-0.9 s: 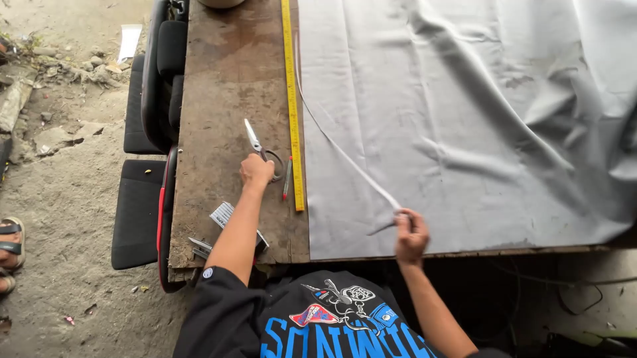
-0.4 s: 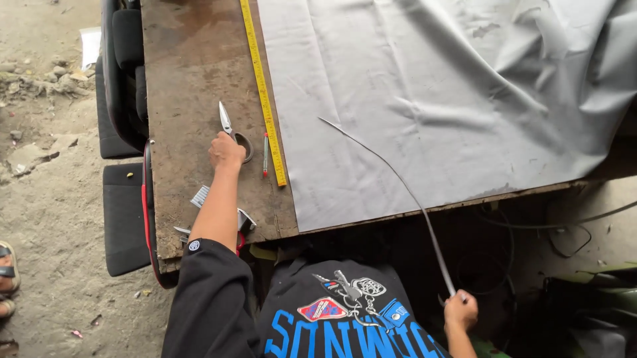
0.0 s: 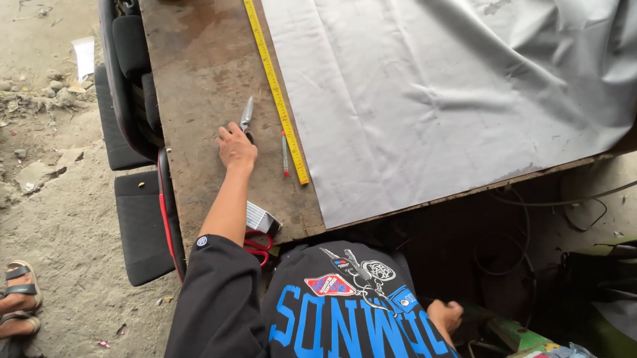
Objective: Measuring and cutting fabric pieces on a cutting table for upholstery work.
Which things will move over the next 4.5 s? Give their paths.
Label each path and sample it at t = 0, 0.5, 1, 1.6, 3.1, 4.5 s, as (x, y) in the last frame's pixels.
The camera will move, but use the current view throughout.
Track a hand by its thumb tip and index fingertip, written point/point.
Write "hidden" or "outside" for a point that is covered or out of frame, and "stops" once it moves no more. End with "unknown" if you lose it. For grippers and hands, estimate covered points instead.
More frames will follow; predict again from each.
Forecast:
long yellow ruler: (275, 87) (275, 87) (276, 75) (380, 107) (356, 167) (326, 114)
pen with red ends: (285, 153) (285, 153) (252, 145) (352, 151) (362, 207) (335, 141)
left hand: (248, 146)/(234, 131) (287, 170)/(273, 164) (263, 165)/(265, 169) (351, 171)/(357, 166) (367, 217)/(365, 219) (337, 155)/(329, 134)
right hand: (440, 307)/(450, 303) (336, 178)/(345, 169) (311, 184)/(316, 181) (347, 208)/(347, 198) (375, 214)/(373, 198) (352, 235)/(350, 229)

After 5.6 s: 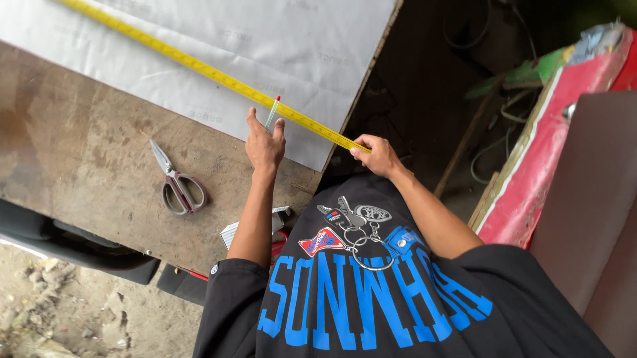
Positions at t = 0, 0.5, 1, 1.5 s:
long yellow ruler: (209, 72) (165, 14) outside outside
pen with red ends: (273, 112) (298, 99) outside outside
left hand: (281, 120)/(255, 109) (308, 100)/(314, 113) outside outside
right hand: (352, 152)/(351, 149) (358, 125)/(356, 122) outside outside

